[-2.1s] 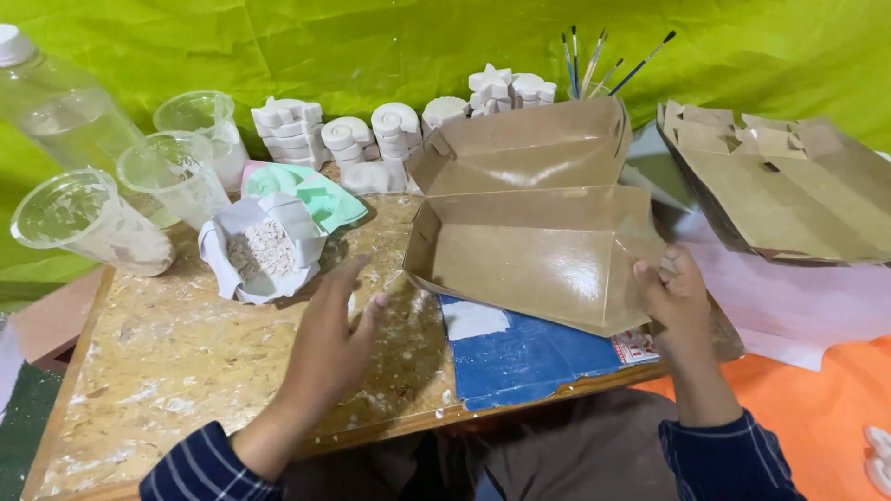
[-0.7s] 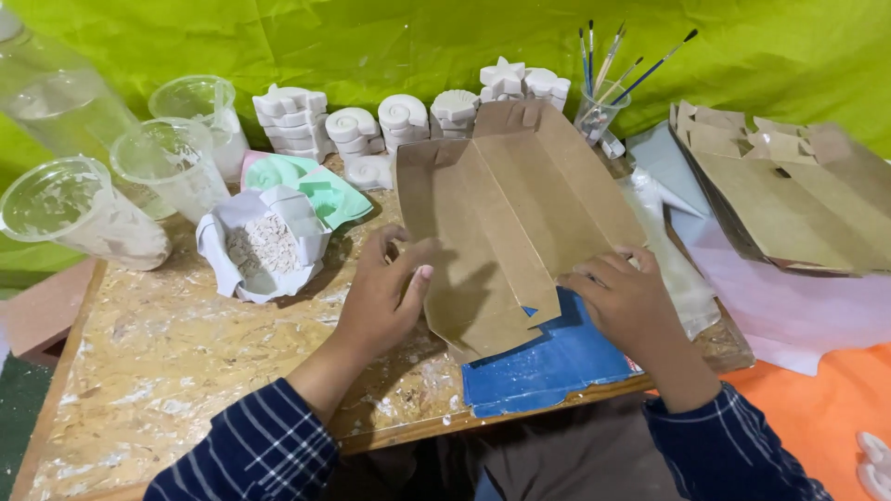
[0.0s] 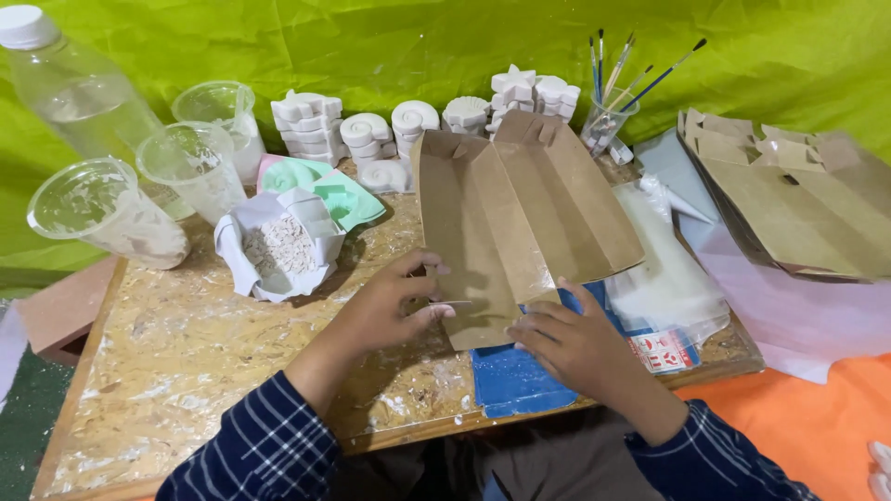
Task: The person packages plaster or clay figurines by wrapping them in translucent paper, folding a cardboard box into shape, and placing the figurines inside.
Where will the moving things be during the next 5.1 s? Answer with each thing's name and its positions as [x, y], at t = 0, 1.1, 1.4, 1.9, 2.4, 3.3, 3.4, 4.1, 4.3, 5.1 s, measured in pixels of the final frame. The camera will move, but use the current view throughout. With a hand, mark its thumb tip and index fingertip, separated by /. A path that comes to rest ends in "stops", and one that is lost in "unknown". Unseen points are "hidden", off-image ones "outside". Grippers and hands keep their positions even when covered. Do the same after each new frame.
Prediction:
brown cardboard clamshell box: [518, 223] [509, 182] [514, 181] [522, 183] [520, 186] [514, 187] [514, 188] [508, 185] [506, 186] [503, 275]
left hand: [448, 315]/[440, 303] [429, 263]/[416, 266] [442, 269]/[435, 268] [453, 270]/[468, 249] [462, 278]/[453, 276] [441, 264]/[434, 273] [441, 267]/[436, 274] [448, 269]/[446, 270] [441, 258]/[442, 249] [390, 234]/[358, 180]
right hand: [518, 347]/[515, 334] [484, 264]/[477, 257] [478, 266]/[473, 266] [468, 279]/[477, 274] [505, 288]/[501, 257] [515, 265]/[517, 261] [515, 263]/[521, 260] [491, 266]/[482, 269] [495, 268]/[478, 265] [611, 278]/[608, 286]

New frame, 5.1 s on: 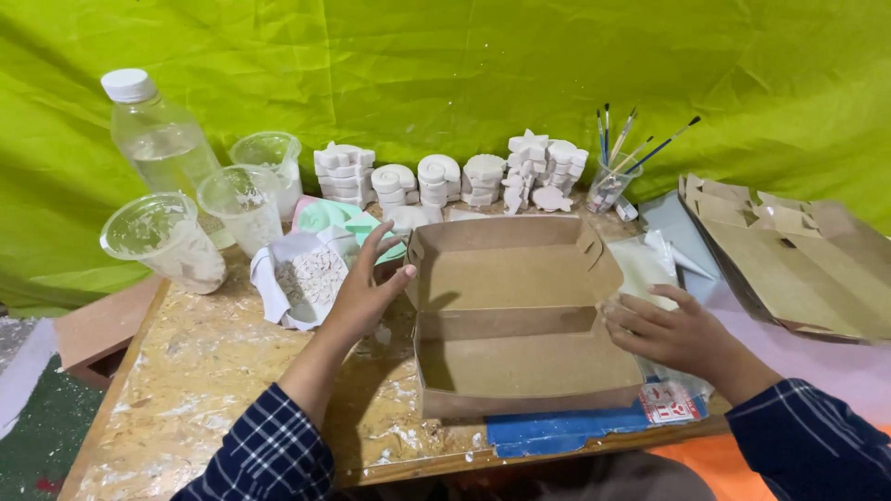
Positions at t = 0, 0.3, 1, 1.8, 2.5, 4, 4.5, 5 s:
brown cardboard clamshell box: [518, 315] [519, 301] [480, 310] [445, 267] [448, 259] [457, 263] [440, 260] [442, 260]
wrapped spiral shell figurine: hidden [548, 220] [548, 220] [560, 222] [593, 210] [443, 300] stops
left hand: [417, 270]/[390, 221] [426, 281]/[424, 263] [378, 266]/[362, 237] [341, 246]/[327, 210] [368, 252]/[329, 218] [388, 276]/[342, 214] [377, 281]/[333, 228] [380, 279]/[334, 224]
right hand: [619, 324]/[617, 331] [606, 239]/[607, 215] [563, 241]/[562, 208] [547, 243]/[561, 219] [596, 214]/[611, 191] [587, 191]/[588, 182] [515, 242]/[521, 217] [526, 248]/[538, 223]

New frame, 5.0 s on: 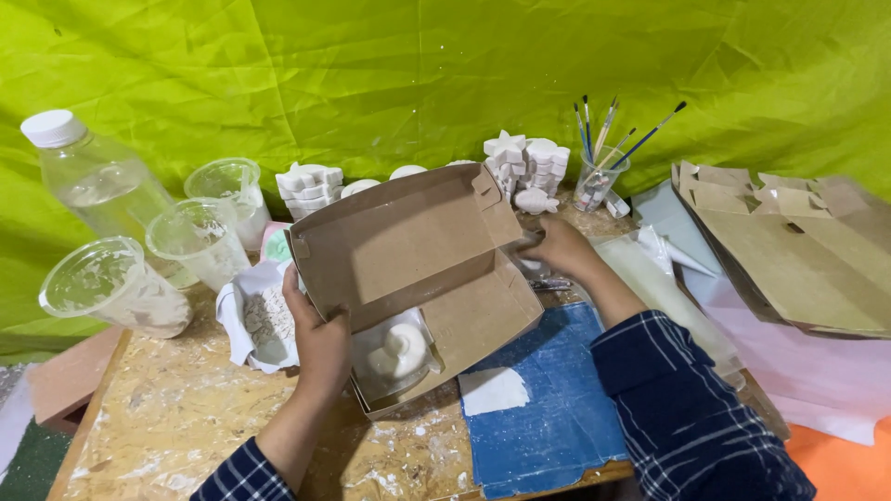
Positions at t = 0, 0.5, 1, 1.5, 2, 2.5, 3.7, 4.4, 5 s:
brown cardboard clamshell box: [414, 285] [425, 291] [435, 292] [409, 294] stops
wrapped scallop shell figurine: [529, 260] [502, 247] [473, 336] [455, 327] [455, 327] [455, 327] hidden [454, 342] [453, 325]
left hand: [346, 312]/[291, 258] [357, 316]/[303, 257] [362, 308]/[315, 251] [330, 318]/[288, 260] stops
right hand: [511, 259]/[522, 229] [518, 245]/[510, 210] [469, 329]/[462, 305] [546, 213]/[543, 194] [485, 246]/[488, 223] [474, 246]/[475, 229] [411, 383]/[391, 358] [425, 339]/[410, 320] [471, 328]/[444, 310]

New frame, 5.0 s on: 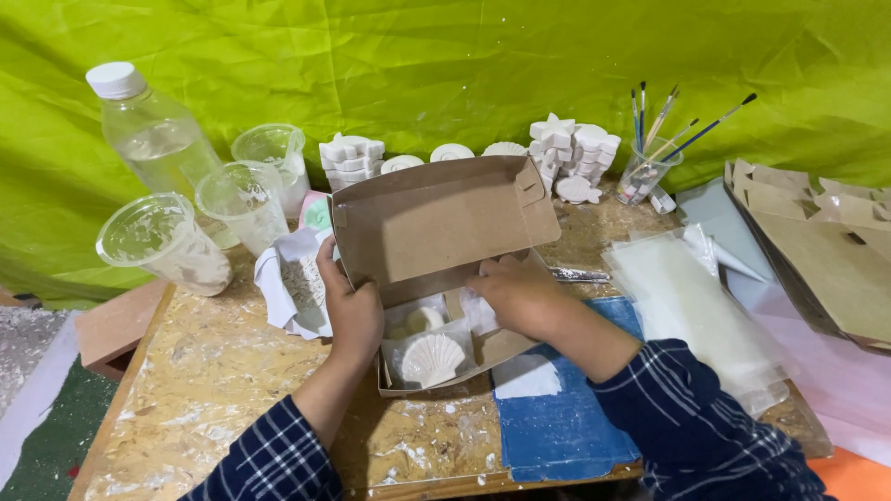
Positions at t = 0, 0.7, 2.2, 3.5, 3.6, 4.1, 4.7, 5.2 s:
wrapped scallop shell figurine: [482, 309] [505, 293] stops
wrapped scallop shell figurine: [432, 359] [422, 357] [511, 325] stops
wrapped spiral shell figurine: hidden hidden hidden hidden hidden hidden [608, 187] [426, 355]
right hand: [505, 313]/[478, 293] [441, 383]/[424, 338] [538, 146]/[531, 149] [523, 237]/[519, 227] [520, 241]/[516, 229] [506, 187]/[505, 174] [622, 209]/[626, 176] [433, 362]/[420, 334]

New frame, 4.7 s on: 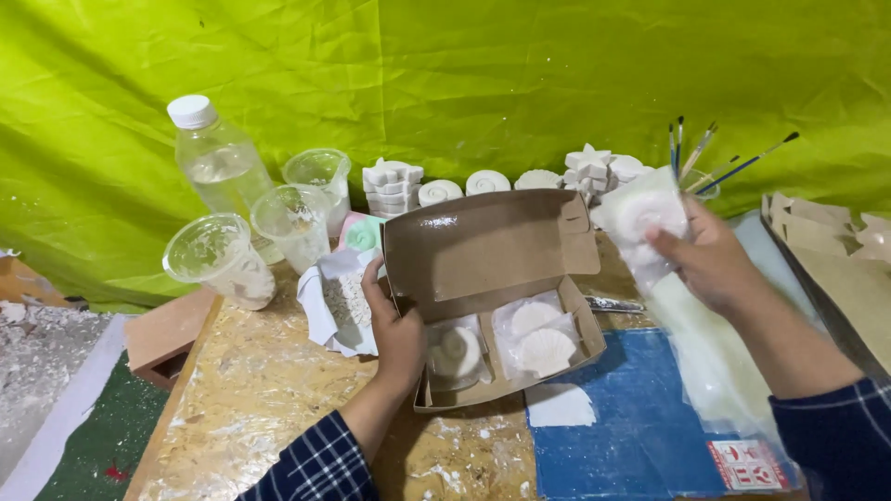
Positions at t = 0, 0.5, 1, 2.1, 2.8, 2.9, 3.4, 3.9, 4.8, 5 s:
wrapped spiral shell figurine: [646, 218] [464, 377] [471, 374] stops
thin wooden paintbrush: [713, 173] [713, 173] [713, 173] [474, 322] [489, 320] stops
small paint tube: hidden hidden hidden hidden hidden hidden hidden [601, 245] [501, 332] [501, 332]
left hand: [412, 307]/[378, 252] [416, 300]/[383, 249] [416, 306]/[384, 253] [420, 302]/[386, 251] [417, 300]/[385, 250] [418, 298]/[386, 249] [415, 305]/[387, 253] [417, 302]/[384, 249] [402, 283]/[361, 217] [386, 316]/[375, 200]
right hand: [660, 242]/[664, 208] [471, 384]/[458, 356] [628, 231]/[628, 211] [499, 330]/[492, 323] [681, 150]/[698, 176] [675, 154]/[697, 183] [666, 171]/[695, 189] [627, 271]/[618, 260] [600, 265]/[615, 228] [609, 280]/[625, 216]

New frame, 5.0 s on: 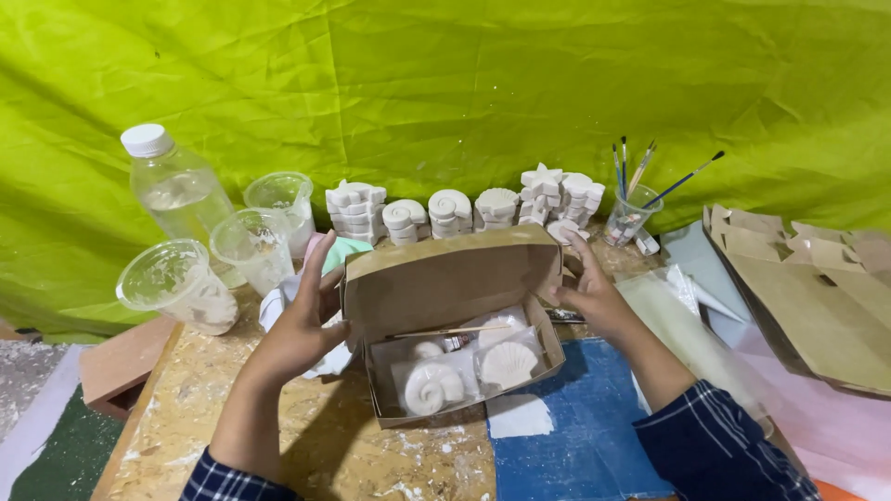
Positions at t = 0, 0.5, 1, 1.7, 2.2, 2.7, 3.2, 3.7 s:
brown cardboard clamshell box: [457, 317] [463, 334] [463, 335] [466, 353] [463, 355] [464, 353] [465, 352] [476, 333]
left hand: [343, 331]/[329, 220] [351, 348]/[379, 279] [370, 372]/[392, 302] [401, 393]/[427, 323] [433, 431]/[459, 343] [426, 427]/[450, 334] [417, 425]/[450, 336] [444, 375]/[439, 305]
right hand: [561, 288]/[574, 228] [598, 293]/[563, 251] [561, 320]/[547, 259] [557, 322]/[528, 303] [546, 365]/[515, 342] [538, 334]/[532, 295] [533, 321]/[526, 320] [552, 292]/[544, 272]

